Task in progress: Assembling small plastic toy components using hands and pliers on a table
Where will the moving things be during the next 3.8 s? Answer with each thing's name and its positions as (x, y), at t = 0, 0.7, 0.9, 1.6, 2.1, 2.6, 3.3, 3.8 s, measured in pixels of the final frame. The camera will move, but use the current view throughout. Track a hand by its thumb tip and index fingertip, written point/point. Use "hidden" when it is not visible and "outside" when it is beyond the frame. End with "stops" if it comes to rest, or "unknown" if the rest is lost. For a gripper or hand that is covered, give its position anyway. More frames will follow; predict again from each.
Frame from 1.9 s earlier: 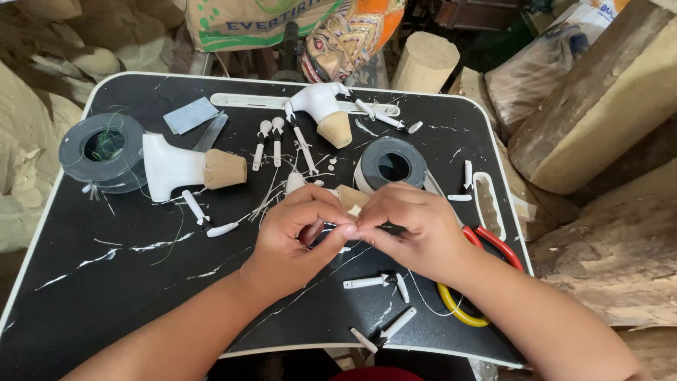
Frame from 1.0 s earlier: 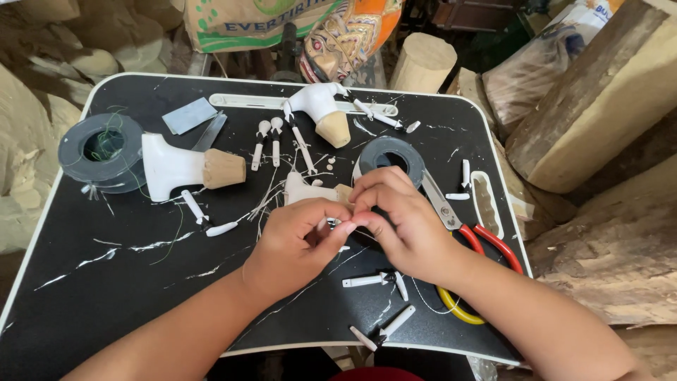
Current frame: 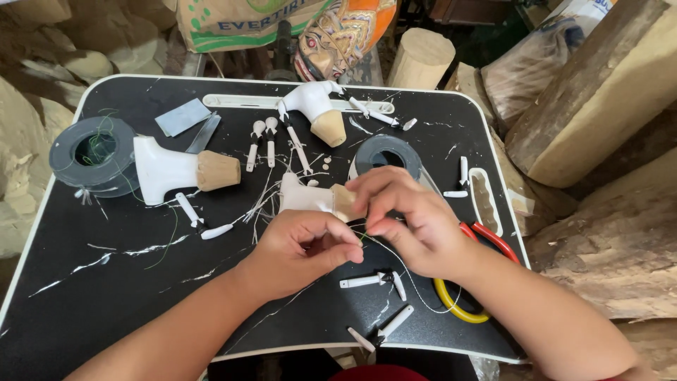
white jointed puppet arm with black elbow: (372, 279) (372, 279) (372, 279) (372, 279) (372, 279) (372, 279) (353, 275) (357, 246)
white jointed puppet arm with hand: hidden (324, 245) (324, 245) (324, 245) (324, 245) (324, 245) (341, 245) (341, 242)
thin green thread: (362, 237) (371, 220) (356, 228) (354, 223) (351, 224) (348, 224) (365, 248) (374, 262)
left hand: (361, 251)/(357, 247) (314, 207)/(326, 179) (341, 220)/(348, 211) (346, 224)/(346, 222) (346, 223)/(348, 220) (343, 225)/(343, 226) (304, 258)/(325, 258) (335, 245)/(338, 239)
right hand: (369, 230)/(368, 229) (382, 203)/(383, 203) (356, 225)/(359, 225) (364, 214)/(344, 188) (343, 241)/(344, 217) (353, 220)/(350, 222) (380, 283)/(382, 293) (385, 255)/(383, 263)

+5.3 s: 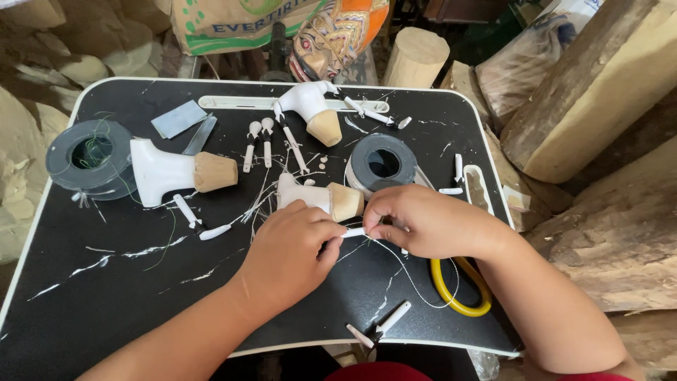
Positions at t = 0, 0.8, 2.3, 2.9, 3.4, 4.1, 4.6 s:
white jointed puppet arm with black elbow: (357, 232) (373, 174) hidden (353, 252) stops
white jointed puppet arm with hand: hidden (336, 203) (323, 230) (316, 242) stops
thin green thread: (367, 241) (354, 211) (349, 217) (345, 214) (343, 220) stops
left hand: (336, 236)/(334, 246) (330, 211)/(335, 205) (335, 225)/(337, 218) (329, 218)/(329, 215) (338, 225)/(335, 225) (320, 224)/(330, 214) (334, 223)/(330, 220)
right hand: (368, 234)/(374, 237) (354, 208)/(351, 205) (357, 213)/(354, 216) (354, 214)/(350, 215) (352, 218)/(346, 217) (352, 216)/(347, 214) (354, 216)/(349, 213)

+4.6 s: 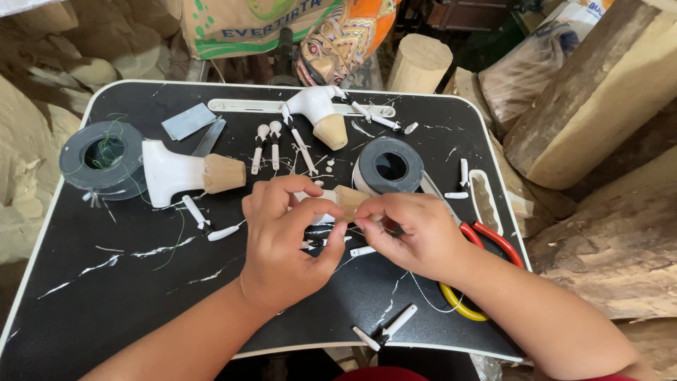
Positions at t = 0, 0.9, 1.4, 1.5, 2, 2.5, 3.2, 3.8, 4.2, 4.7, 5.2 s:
white jointed puppet arm with hand: (323, 242) (323, 242) (323, 242) (323, 242) (323, 242) (323, 242) (323, 242) (323, 242) (323, 242) (323, 242) (341, 235)
thin green thread: (352, 221) (349, 224) (358, 222) (354, 224) (353, 221) (380, 215) (364, 217) (365, 218) (344, 217) (351, 220) (362, 236)
left hand: (342, 222)/(339, 220) (340, 225)/(336, 232) (330, 228)/(322, 217) (339, 230)/(329, 225) (343, 221)/(343, 225) (326, 208)/(330, 210) (314, 200)/(319, 202) (327, 211)/(327, 211) (334, 218)/(339, 214) (339, 220)/(341, 219) (336, 246)/(327, 252)
right hand: (361, 217)/(357, 213) (358, 225)/(354, 223) (363, 217)/(359, 217) (362, 217)/(359, 215) (362, 217)/(357, 215) (355, 223)/(360, 196) (391, 182)/(390, 176) (388, 221)/(392, 187) (358, 214)/(344, 212) (355, 219)/(358, 219) (379, 256)/(389, 261)

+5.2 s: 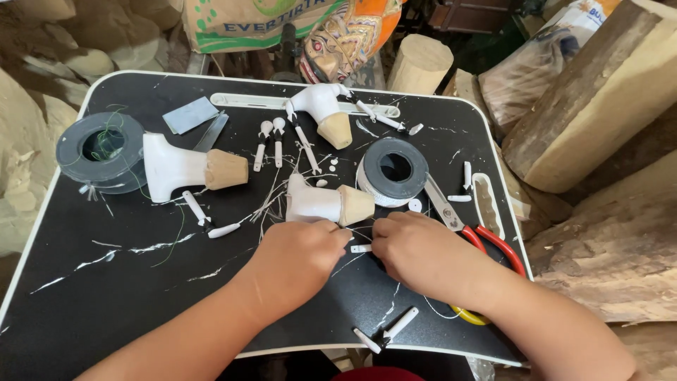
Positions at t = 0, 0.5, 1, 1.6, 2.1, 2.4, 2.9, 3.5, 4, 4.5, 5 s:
white jointed puppet arm with black elbow: (363, 249) (365, 243) (367, 240) (370, 231) (374, 211) (396, 184) (400, 176) (407, 173) (399, 174) stops
white jointed puppet arm with hand: (348, 238) hidden hidden hidden (339, 220) (347, 205) (362, 198) (357, 211) (351, 215) stops
thin green thread: (368, 239) (377, 254) (378, 242) (380, 227) (378, 216) (378, 209) (377, 196) (375, 196) (370, 197) stops
left hand: (339, 248)/(330, 254) (337, 244)/(334, 247) (343, 244)/(341, 240) (343, 236)/(338, 242) (343, 220)/(349, 220) (340, 210)/(343, 182) (343, 208)/(352, 193) (349, 212)/(353, 204) (351, 216)/(357, 200) (353, 220)/(358, 206) (348, 218)/(359, 198)
right hand: (383, 259)/(393, 264) (382, 253)/(387, 251) (376, 239)/(372, 240) (384, 221)/(382, 220) (370, 204)/(370, 204) (384, 216)/(385, 217) (381, 196)/(380, 194) (377, 195)/(378, 190) (377, 198)/(379, 194) (378, 197)/(378, 195) (372, 200)/(374, 200)

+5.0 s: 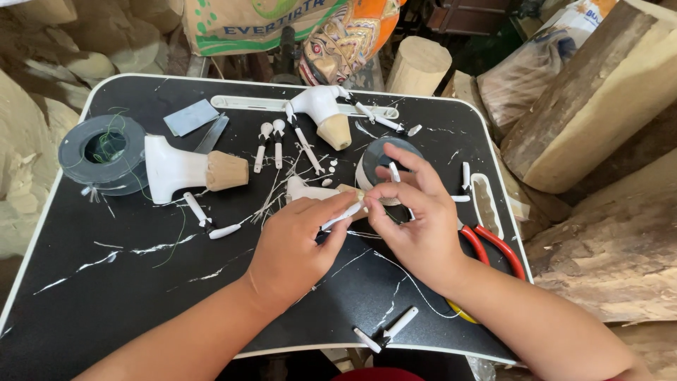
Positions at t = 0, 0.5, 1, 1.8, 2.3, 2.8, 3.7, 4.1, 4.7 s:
white jointed puppet arm with black elbow: (395, 175) (389, 182) (358, 238) (366, 228) (371, 221) (365, 223) stops
thin green thread: (363, 197) (362, 204) (361, 211) (380, 214) (392, 216) (387, 214) (389, 210) (383, 205) (376, 209)
left hand: (346, 217)/(356, 196) (340, 221)/(351, 195) (342, 215)/(347, 204) (345, 228)/(350, 214) (347, 226)/(351, 217) (346, 231)/(352, 221) (343, 226)/(351, 210) (343, 226)/(357, 208) (356, 234)/(359, 216)
right hand: (369, 199)/(371, 199) (359, 221)/(359, 218) (366, 213)/(367, 214) (385, 245)/(391, 242) (388, 225)/(386, 225) (381, 226)/(380, 223) (377, 220)/(376, 218) (376, 208)/(373, 210) (365, 209)/(369, 211)

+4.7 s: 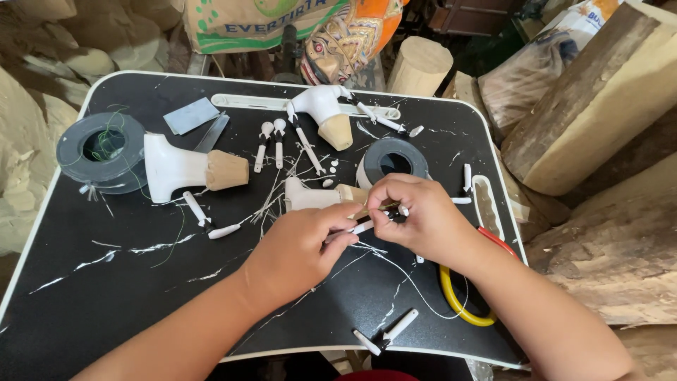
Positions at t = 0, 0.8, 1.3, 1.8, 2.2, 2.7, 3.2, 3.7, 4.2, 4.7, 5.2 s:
white jointed puppet arm with black elbow: (367, 225) (365, 230) (364, 206) stops
thin green thread: (378, 210) (383, 215) (383, 249) (378, 247) (374, 244) (374, 246) (374, 246) (375, 247) (364, 236) hidden hidden
left hand: (357, 234)/(360, 216) (347, 232)/(360, 216) (342, 221)/(349, 205) stops
right hand: (367, 210)/(370, 211) (370, 204)/(372, 211) (362, 238)/(367, 244) (358, 224)/(363, 235) (356, 223)/(363, 236) (355, 225)/(364, 238) (357, 225)/(365, 238) (353, 227)/(364, 242) (350, 227)/(354, 236) (350, 225)/(352, 226) (348, 229)/(349, 223)

